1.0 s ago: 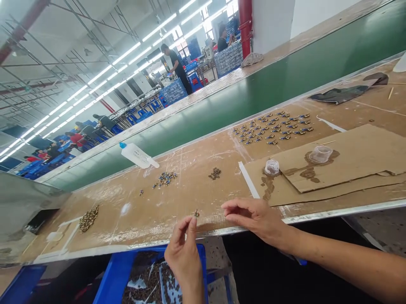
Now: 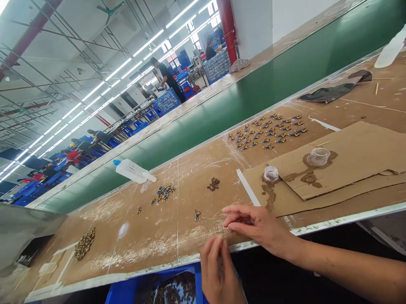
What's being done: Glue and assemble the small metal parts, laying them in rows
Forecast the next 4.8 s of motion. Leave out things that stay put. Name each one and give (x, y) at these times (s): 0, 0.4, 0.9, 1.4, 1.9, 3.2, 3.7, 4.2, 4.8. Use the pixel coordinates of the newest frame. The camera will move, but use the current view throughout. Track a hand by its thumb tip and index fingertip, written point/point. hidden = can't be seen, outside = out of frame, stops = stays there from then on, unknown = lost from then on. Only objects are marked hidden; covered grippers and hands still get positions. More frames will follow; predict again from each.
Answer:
small blue and brass metal clasp: (197, 215) (197, 215) (197, 215) (197, 215) (197, 215) (197, 215) (197, 215) (214, 223) (246, 239)
tiny copper metal cap: hidden (233, 233) (232, 245) (232, 250) (229, 252) hidden hidden hidden hidden
left hand: (221, 245)/(219, 239) (231, 255)/(226, 249) (237, 256)/(229, 249) (237, 258)/(232, 252) (225, 258)/(229, 250) unknown
right hand: (228, 226)/(221, 215) (234, 230)/(226, 222) (235, 240)/(228, 227) (233, 248)/(225, 228) (235, 255)/(228, 257) unknown

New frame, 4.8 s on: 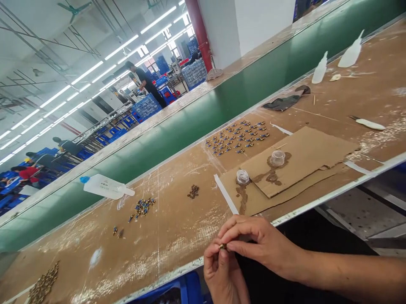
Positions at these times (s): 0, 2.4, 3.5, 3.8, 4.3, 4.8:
small blue and brass metal clasp: (223, 246) hidden (254, 255) (256, 255) (254, 253) (252, 256)
thin wooden toothpick: (314, 100) hidden (260, 238) (261, 238) (259, 240) (264, 241)
right hand: (227, 245)/(221, 247) (334, 87)/(327, 91) (264, 242)/(266, 241) (264, 242)/(266, 241) (262, 245)/(262, 246) (267, 245)/(265, 243)

